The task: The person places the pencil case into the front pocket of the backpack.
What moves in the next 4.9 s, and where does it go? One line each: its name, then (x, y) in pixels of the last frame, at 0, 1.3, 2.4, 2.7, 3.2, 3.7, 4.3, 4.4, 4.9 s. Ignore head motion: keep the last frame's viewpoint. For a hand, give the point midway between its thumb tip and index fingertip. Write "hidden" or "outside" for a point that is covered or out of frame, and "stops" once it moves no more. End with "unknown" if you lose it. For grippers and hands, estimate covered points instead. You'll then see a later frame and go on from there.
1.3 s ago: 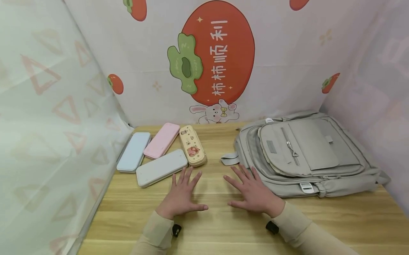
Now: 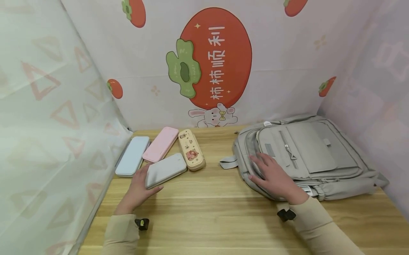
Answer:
left hand: (153, 177) (137, 177) (140, 181) (139, 182) (139, 181) (137, 182) (133, 184) stops
right hand: (251, 167) (270, 158) (266, 162) (266, 163) (269, 161) (271, 160) (273, 158) (273, 158) (277, 157)

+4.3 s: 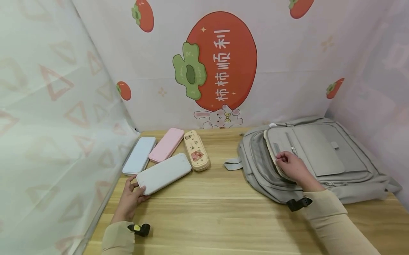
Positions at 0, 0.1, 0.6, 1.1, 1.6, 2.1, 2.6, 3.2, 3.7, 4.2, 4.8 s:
white pencil case: (164, 174) (162, 173) (161, 169) (171, 165) (176, 165) (182, 160) (185, 160) (188, 160) (192, 158) (196, 158) (198, 158)
left hand: (139, 182) (138, 183) (137, 180) (147, 174) (152, 173) (157, 166) (161, 166) (163, 165) (167, 162) (171, 161) (173, 161)
right hand: (278, 160) (278, 160) (282, 159) (284, 157) (286, 156) (287, 155) (286, 155) (287, 155) (288, 155) (288, 155) (292, 156)

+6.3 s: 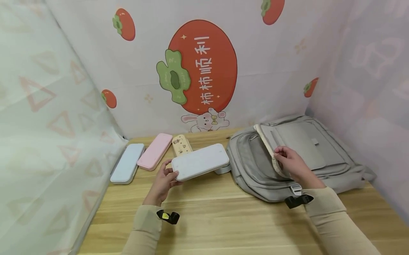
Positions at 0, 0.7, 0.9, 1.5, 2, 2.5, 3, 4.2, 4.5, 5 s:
white pencil case: (200, 161) (208, 162) (213, 163) (213, 164) (218, 161) (218, 164) (223, 164) (243, 165) (248, 165) (253, 166)
left hand: (175, 166) (184, 166) (188, 167) (188, 167) (192, 163) (192, 164) (198, 164) (219, 162) (224, 162) (229, 162)
right hand: (275, 154) (276, 153) (276, 153) (274, 151) (281, 150) (283, 149) stops

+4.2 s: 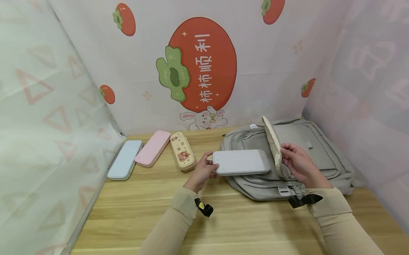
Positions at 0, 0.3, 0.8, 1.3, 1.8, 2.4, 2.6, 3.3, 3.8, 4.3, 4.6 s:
white pencil case: (241, 162) (246, 163) (251, 164) (255, 162) (257, 161) (261, 161) (262, 160) (265, 160) stops
left hand: (217, 159) (222, 160) (227, 159) (233, 158) (237, 157) (243, 157) (246, 157) (251, 156) (254, 157) stops

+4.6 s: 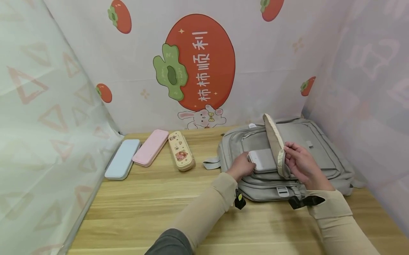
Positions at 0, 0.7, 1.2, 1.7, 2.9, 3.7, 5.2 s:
left hand: (253, 159) (227, 151) (203, 150) (177, 152) (178, 158) (181, 160) (167, 158)

